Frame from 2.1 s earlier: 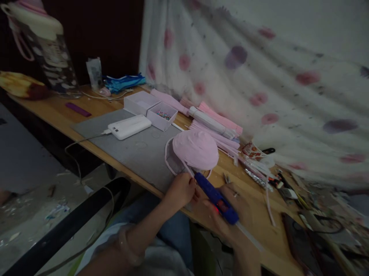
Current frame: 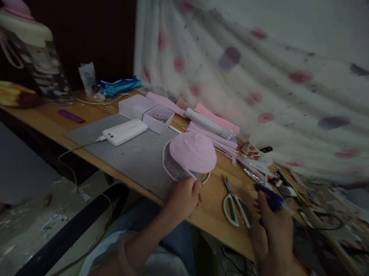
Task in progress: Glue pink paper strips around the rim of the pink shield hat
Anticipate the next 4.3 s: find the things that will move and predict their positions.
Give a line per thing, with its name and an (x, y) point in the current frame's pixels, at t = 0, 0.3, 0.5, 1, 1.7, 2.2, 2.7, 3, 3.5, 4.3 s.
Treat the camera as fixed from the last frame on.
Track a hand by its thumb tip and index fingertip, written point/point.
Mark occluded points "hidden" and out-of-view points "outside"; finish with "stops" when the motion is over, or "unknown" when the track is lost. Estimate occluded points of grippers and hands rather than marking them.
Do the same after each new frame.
blue hot glue gun: (270, 199) (267, 205) stops
left hand: (199, 183)/(204, 191) (199, 182)/(204, 189) (200, 183)/(203, 190) (198, 188)/(202, 188) (180, 178)/(180, 174) (178, 178)/(181, 183) (179, 179)/(182, 184) (185, 180)/(185, 179) (202, 174)/(202, 186) (206, 175)/(200, 189)
right hand: (259, 192)/(256, 204) (257, 199)/(258, 210) (283, 225)/(285, 241) (195, 179)/(190, 177) (200, 177)/(197, 180) (206, 175)/(204, 178) (210, 173)/(215, 180) (210, 174)/(216, 180) (212, 174)/(213, 176) (203, 179)/(199, 182)

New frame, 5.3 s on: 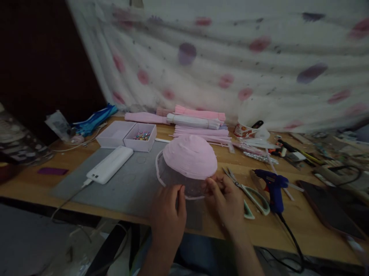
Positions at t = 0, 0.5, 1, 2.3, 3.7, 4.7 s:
pink shield hat with clear visor: (188, 163) (196, 160) (199, 160) (194, 161) (198, 162) (191, 169)
left hand: (181, 189)/(184, 193) (193, 184)/(192, 186) (194, 186)/(193, 188) (188, 186)/(186, 187) (188, 191)/(188, 189) (196, 182)/(188, 196)
right hand: (208, 178)/(207, 183) (225, 177)/(223, 181) (231, 172)/(234, 178) (218, 173)/(215, 181) (212, 174)/(205, 183) (221, 193)/(217, 197)

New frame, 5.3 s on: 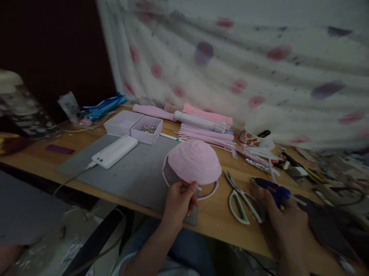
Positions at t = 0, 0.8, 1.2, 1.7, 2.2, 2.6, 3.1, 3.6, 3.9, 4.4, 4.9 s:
pink shield hat with clear visor: (193, 166) (192, 166) (192, 166) (192, 166) (193, 166) (193, 166) (195, 164) (195, 164) (194, 164) (196, 163) (208, 162)
blue hot glue gun: (274, 192) (238, 219) (232, 217) (231, 217) (230, 220) (257, 228) (296, 203) (289, 203) stops
left hand: (201, 180)/(193, 191) (198, 183)/(192, 189) (198, 183)/(192, 189) (198, 183)/(192, 189) (198, 182)/(192, 188) (199, 181)/(193, 186) (199, 178)/(196, 185) (199, 178)/(194, 189) (200, 179)/(200, 189) (198, 177)/(194, 188) (206, 168)/(197, 171)
right hand: (264, 191)/(267, 202) (222, 213)/(226, 224) (218, 211)/(226, 226) (217, 211)/(224, 223) (216, 216)/(226, 229) (240, 220)/(244, 231) (276, 191)/(278, 204) (259, 218)/(261, 221) (199, 196)/(192, 189) (205, 195)/(196, 193) (211, 198)/(203, 194)

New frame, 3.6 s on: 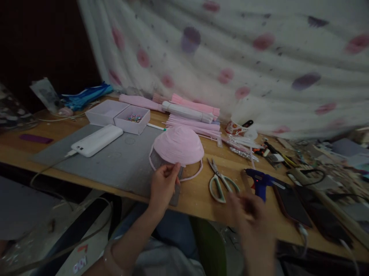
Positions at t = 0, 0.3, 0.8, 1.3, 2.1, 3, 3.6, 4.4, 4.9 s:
pink shield hat with clear visor: (178, 150) (178, 150) (180, 150) (188, 147) (188, 144) (186, 142) (188, 142) (187, 155) (187, 162)
left hand: (180, 162)/(177, 173) (182, 163)/(183, 173) (181, 162)/(177, 172) (185, 152)/(177, 154) (179, 142)/(175, 142) (179, 138)/(186, 147) (186, 143)/(196, 129) (169, 189)/(157, 207) (184, 196)/(185, 201)
right hand: (232, 194)/(235, 198) (182, 180)/(176, 174) (188, 179)/(180, 177) (190, 179)/(182, 176) (179, 177)/(178, 181) (178, 176)/(181, 183) (181, 176)/(181, 182) (185, 190)/(189, 188) (196, 193)/(204, 200)

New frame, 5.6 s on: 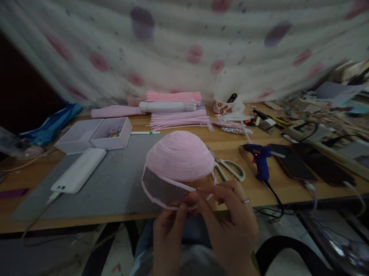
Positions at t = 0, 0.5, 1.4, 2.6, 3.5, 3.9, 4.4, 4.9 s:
left hand: (185, 203)/(190, 203) (184, 204)/(188, 206) (184, 200)/(187, 200) (201, 197)/(201, 197) (194, 195)/(196, 197) (191, 195)/(192, 197) (190, 191)/(188, 193) (194, 198)/(194, 201)
right hand: (198, 190)/(200, 191) (199, 186)/(199, 192) (202, 174)/(200, 180) (212, 169)/(214, 176) (208, 166)/(214, 169) (207, 166)/(212, 170) (211, 169)/(216, 169) (200, 168)/(208, 170)

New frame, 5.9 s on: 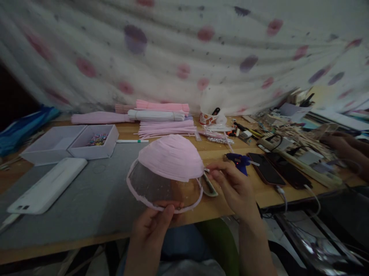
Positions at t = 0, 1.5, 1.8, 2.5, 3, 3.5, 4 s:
left hand: (177, 202)/(176, 203) (174, 206)/(174, 208) (172, 207)/(173, 207) (170, 208)/(172, 208) (173, 207)/(173, 209) (171, 206)/(172, 208) (160, 202)/(160, 203)
right hand: (212, 172)/(206, 168) (234, 164)/(231, 181) (233, 164)/(229, 178) (236, 162)/(231, 177) (240, 162)/(232, 180) (238, 163)/(235, 178) (233, 170)/(227, 176)

